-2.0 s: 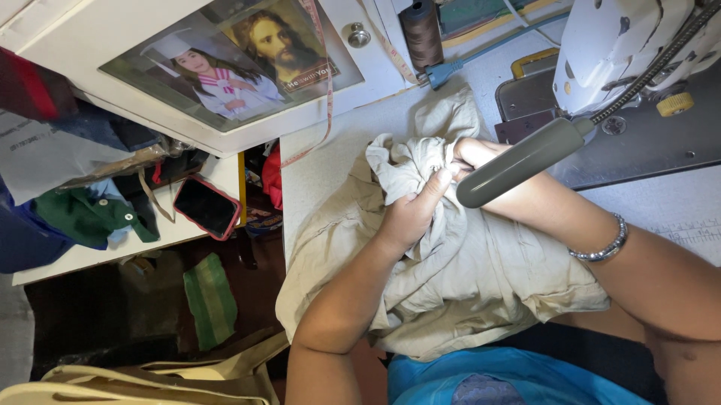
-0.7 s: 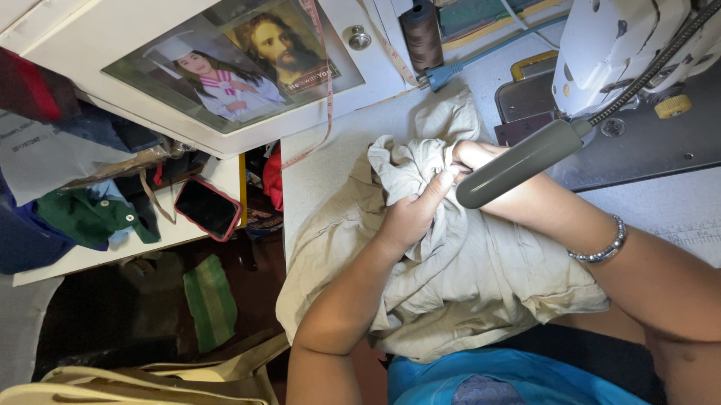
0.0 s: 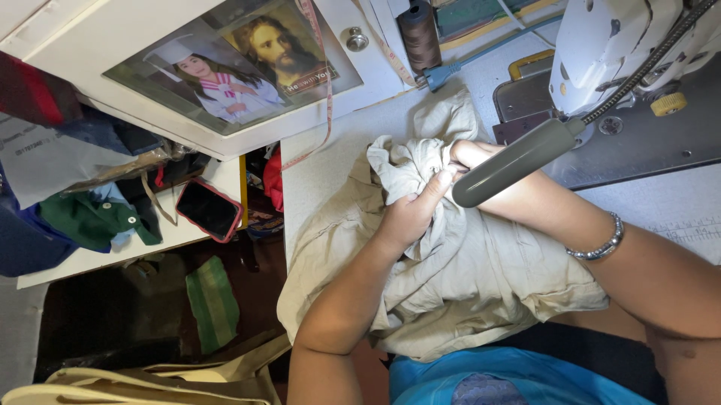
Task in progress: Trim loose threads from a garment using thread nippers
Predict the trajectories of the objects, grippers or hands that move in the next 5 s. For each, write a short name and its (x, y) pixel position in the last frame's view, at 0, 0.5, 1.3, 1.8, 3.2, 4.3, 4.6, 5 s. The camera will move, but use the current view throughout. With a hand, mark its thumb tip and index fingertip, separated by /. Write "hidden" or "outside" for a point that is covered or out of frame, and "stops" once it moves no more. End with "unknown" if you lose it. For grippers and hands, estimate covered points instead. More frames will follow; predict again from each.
left hand: (448, 173)/(457, 160) (450, 172)/(458, 157) (452, 168)/(457, 159) (459, 166)/(457, 159) (459, 163)/(451, 164) (472, 155)/(461, 163) (476, 159)/(459, 166) (477, 163)/(459, 166)
right hand: (445, 171)/(460, 172) (448, 173)/(461, 172) (450, 177)/(448, 167) stops

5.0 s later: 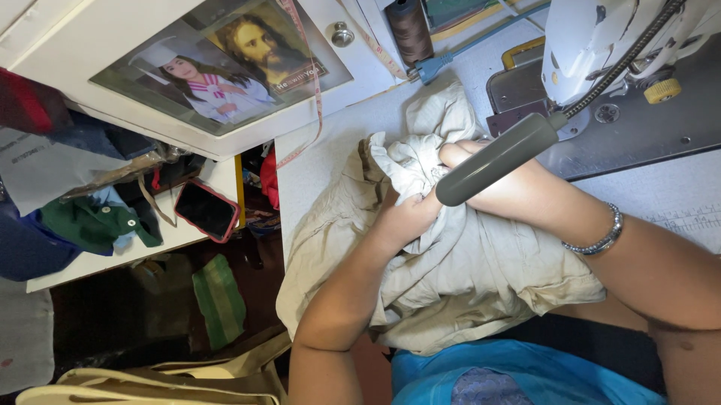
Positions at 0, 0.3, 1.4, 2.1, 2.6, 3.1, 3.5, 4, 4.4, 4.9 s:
left hand: (465, 158)/(449, 161) (463, 157)/(450, 157) (454, 173)/(449, 162) (445, 173)/(446, 153) (443, 170)/(449, 160) (448, 176)/(446, 170) (452, 179)/(441, 178) (455, 185)/(433, 192) (454, 189)/(438, 182) (455, 189)/(438, 186)
right hand: (446, 172)/(438, 159) (445, 173)/(438, 160) (452, 186)/(444, 165) (449, 188)/(446, 168) (451, 187)/(445, 167) (453, 187)/(446, 169) stops

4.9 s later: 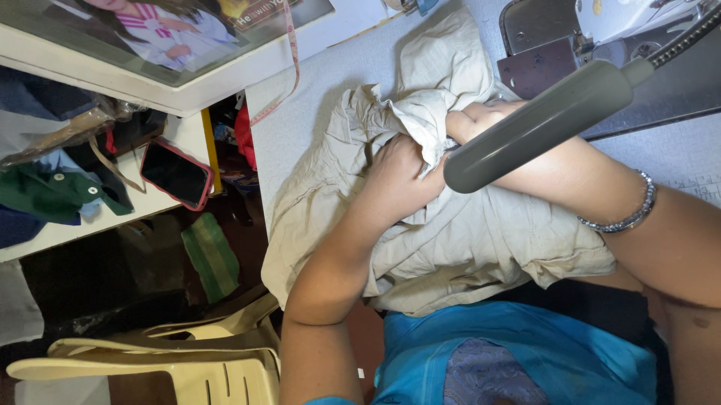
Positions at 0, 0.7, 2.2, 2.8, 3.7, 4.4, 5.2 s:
left hand: (459, 154)/(437, 148) (462, 163)/(438, 155) (467, 173)/(439, 157) (468, 175)/(436, 164) (457, 181)/(434, 163) (460, 177)/(435, 168) (446, 191)/(422, 187)
right hand: (458, 146)/(451, 131) (465, 149)/(458, 133) (463, 154)/(471, 142) (459, 156)/(464, 138) (456, 157)/(467, 143) (454, 158)/(467, 143) (493, 172)/(501, 162)

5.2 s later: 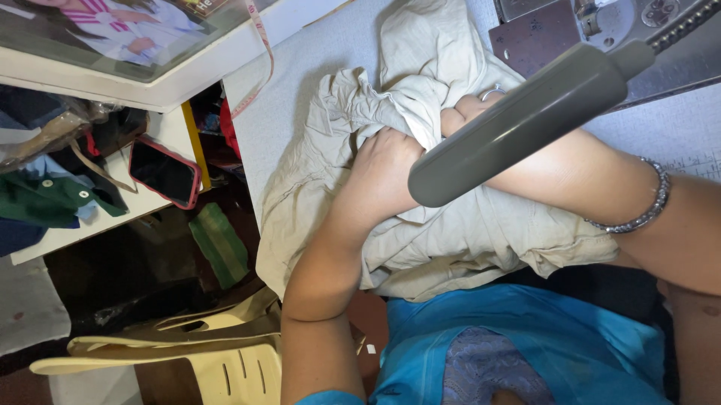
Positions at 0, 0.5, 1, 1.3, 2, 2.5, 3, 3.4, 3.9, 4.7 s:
beige garment: (429, 211) (429, 209) (430, 209) (429, 209) (431, 209) (437, 213) (441, 216) (442, 218) (444, 222) (443, 226)
right hand: (492, 151)/(501, 139) (507, 184)/(514, 174) (516, 192)/(522, 183) (517, 193)/(523, 185) (526, 196)/(531, 190) (537, 198)/(542, 193) (541, 200)/(546, 196) (537, 201)/(542, 198) (535, 203)/(539, 201) (531, 203)/(534, 204)

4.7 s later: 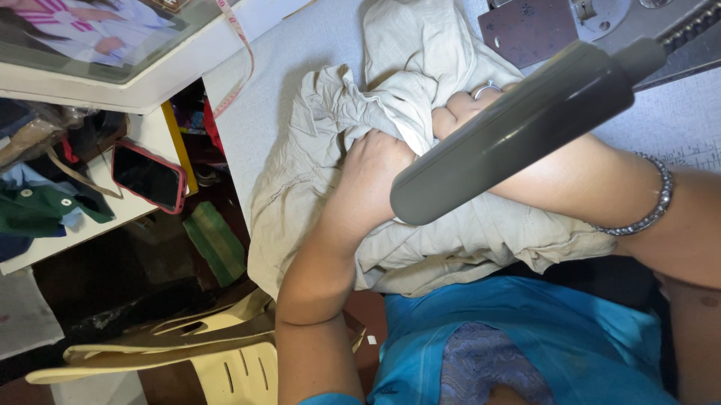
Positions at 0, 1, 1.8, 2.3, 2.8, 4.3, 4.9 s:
beige garment: (434, 225) (435, 228) (391, 123) (444, 225) (432, 225) (408, 222) (402, 221)
left hand: (420, 173)/(404, 171) (417, 176)/(402, 174) (429, 162)/(415, 110) (428, 166)/(418, 130) (426, 161)/(422, 128) (381, 138)/(375, 101) (374, 133)/(363, 97)
right hand: (523, 197)/(526, 198) (524, 200)/(527, 203) (526, 211)/(529, 217) (476, 151)/(479, 158) (482, 161)/(473, 163) (431, 136)/(406, 126) (436, 111)/(408, 104)

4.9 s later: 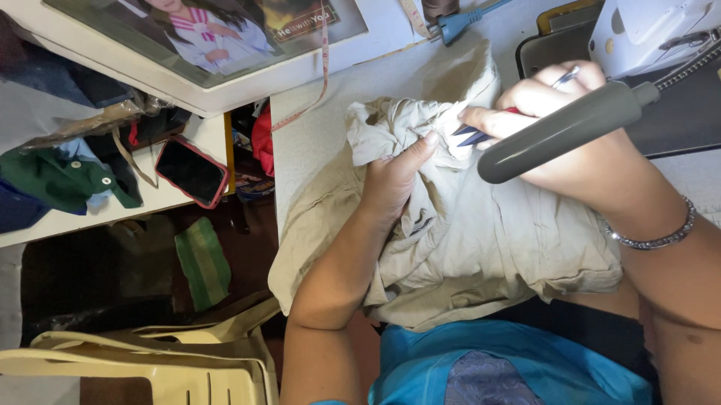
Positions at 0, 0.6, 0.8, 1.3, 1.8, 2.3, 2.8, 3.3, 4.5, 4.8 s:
red-handled thread nippers: (491, 125) (487, 128) (486, 133) (490, 130) (487, 133) (489, 135) (483, 142) (489, 134) (486, 139) (485, 138)
left hand: (434, 135)/(428, 108) (446, 149)/(440, 118) (443, 148)/(440, 127) (444, 149)/(445, 125) (443, 153)/(442, 136) (442, 149)/(439, 126) (443, 152)/(442, 149) (442, 150)/(440, 132) (441, 150)/(442, 134) (406, 130)/(405, 111)
right hand: (492, 121)/(469, 114) (483, 128)/(467, 116) (488, 129)/(466, 120) (491, 130)/(474, 118) (487, 135)/(472, 119) (497, 131)/(471, 120) (494, 140)/(465, 128) (491, 130)/(469, 120) (491, 138)/(470, 127) (482, 158)/(464, 140)

